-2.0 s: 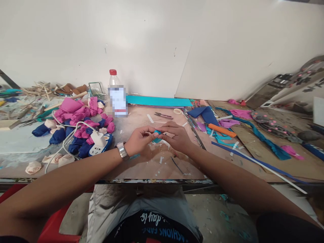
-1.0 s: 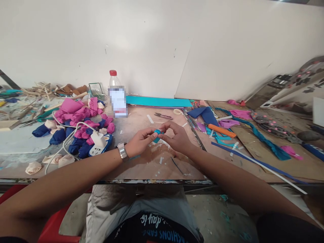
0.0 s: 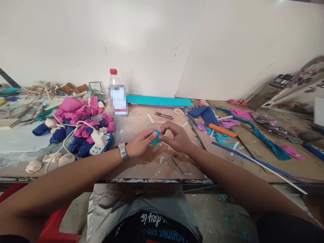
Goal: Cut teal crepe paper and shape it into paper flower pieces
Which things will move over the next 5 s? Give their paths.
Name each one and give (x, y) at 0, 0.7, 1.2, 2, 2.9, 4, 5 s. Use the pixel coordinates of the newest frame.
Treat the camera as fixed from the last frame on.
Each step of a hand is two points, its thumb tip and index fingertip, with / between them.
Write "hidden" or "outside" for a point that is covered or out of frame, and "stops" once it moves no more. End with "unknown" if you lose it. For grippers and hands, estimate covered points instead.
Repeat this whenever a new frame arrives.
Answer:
small teal paper flower bud: (156, 137) (159, 133) (160, 128) (161, 128) (158, 135) (159, 133) (158, 131)
left hand: (158, 133)/(162, 139) (154, 126)/(155, 131) (158, 130)/(156, 131) (158, 131)/(153, 134) (160, 141)/(162, 137) (162, 137)/(159, 140) (157, 134)/(157, 138)
right hand: (159, 137)/(162, 133) (160, 135)/(161, 130) (160, 134)/(165, 129) (162, 133)/(166, 128) (157, 136)/(156, 132) (156, 135)/(159, 135) (157, 134)/(158, 136)

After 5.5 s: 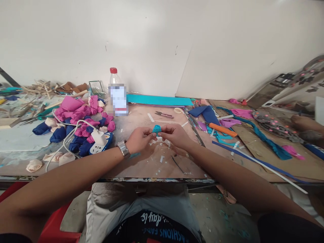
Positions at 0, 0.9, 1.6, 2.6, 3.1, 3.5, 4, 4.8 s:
right hand: (157, 134)/(157, 135) (161, 132)/(160, 128) (158, 133)/(159, 134) (157, 135)/(161, 128) (157, 134)/(159, 124) (158, 134)/(158, 125) (160, 132)/(161, 129) (159, 133)/(163, 126)

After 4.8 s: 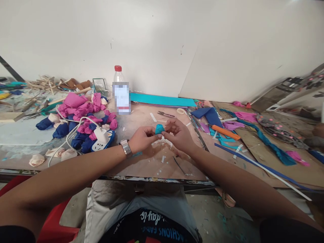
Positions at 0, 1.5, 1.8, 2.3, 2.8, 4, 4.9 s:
small teal paper flower bud: (159, 129) (161, 137) (161, 138) (159, 138) (159, 137) (160, 138) (157, 135)
right hand: (161, 133)/(166, 126) (158, 135)/(161, 134) (160, 133)/(162, 134) (161, 134)/(159, 135) (159, 135)/(161, 135) (160, 135)/(159, 133) (161, 133)/(164, 133)

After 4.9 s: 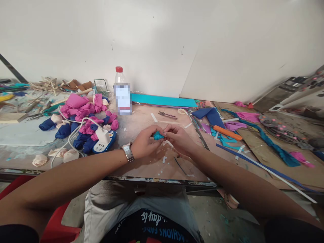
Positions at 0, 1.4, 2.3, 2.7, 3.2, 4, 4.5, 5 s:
left hand: (163, 140)/(163, 136) (164, 133)/(160, 128) (164, 134)/(162, 131) (163, 134)/(161, 128) (163, 135)/(161, 128) (162, 135)/(161, 133) stops

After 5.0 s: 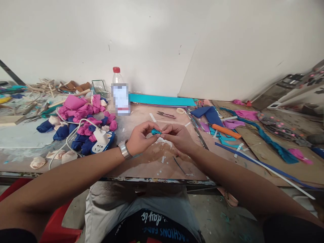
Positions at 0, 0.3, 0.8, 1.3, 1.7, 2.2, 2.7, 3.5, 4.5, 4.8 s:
small teal paper flower bud: (155, 132) (154, 131) (156, 131) (157, 132) (160, 119) (111, 120) (101, 124) stops
left hand: (162, 135)/(159, 131) (159, 133)/(158, 130) (163, 136)/(159, 128) (162, 136)/(160, 129) (161, 143)/(163, 144) (169, 165)/(164, 165) (168, 168)/(164, 167) (165, 168)/(159, 167) (166, 169)/(160, 166) (168, 166)/(162, 165)
right hand: (160, 136)/(164, 136) (158, 134)/(159, 133) (160, 133)/(161, 133) (161, 133)/(162, 134) (162, 123)/(164, 122) (115, 121)/(117, 121) (106, 125)/(106, 126) (143, 115)/(143, 116) (171, 106)/(169, 105) (176, 101)/(176, 103)

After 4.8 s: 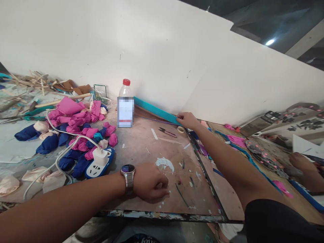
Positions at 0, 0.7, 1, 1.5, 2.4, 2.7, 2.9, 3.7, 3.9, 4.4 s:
long teal crepe paper sheet: (163, 115) (163, 159) (166, 156) (160, 159) (166, 167) (167, 165) (167, 166) (171, 176) (170, 175) (168, 173)
left hand: (169, 196)/(162, 192) (159, 146)/(156, 141) (154, 145)/(148, 136) (152, 139)/(157, 143) (159, 142)/(162, 151) (156, 138)/(163, 144) (161, 143)/(164, 148) (162, 156)/(157, 142) (163, 158)/(158, 146) (166, 159)/(161, 140)
right hand: (177, 120)/(176, 121) (163, 154)/(158, 144) (165, 145)/(163, 137) (160, 147)/(160, 148) (161, 152)/(163, 157) (162, 152)/(165, 157) (164, 151)/(166, 156) (182, 139)/(177, 140) (173, 143)/(170, 136) (175, 144)/(175, 129)

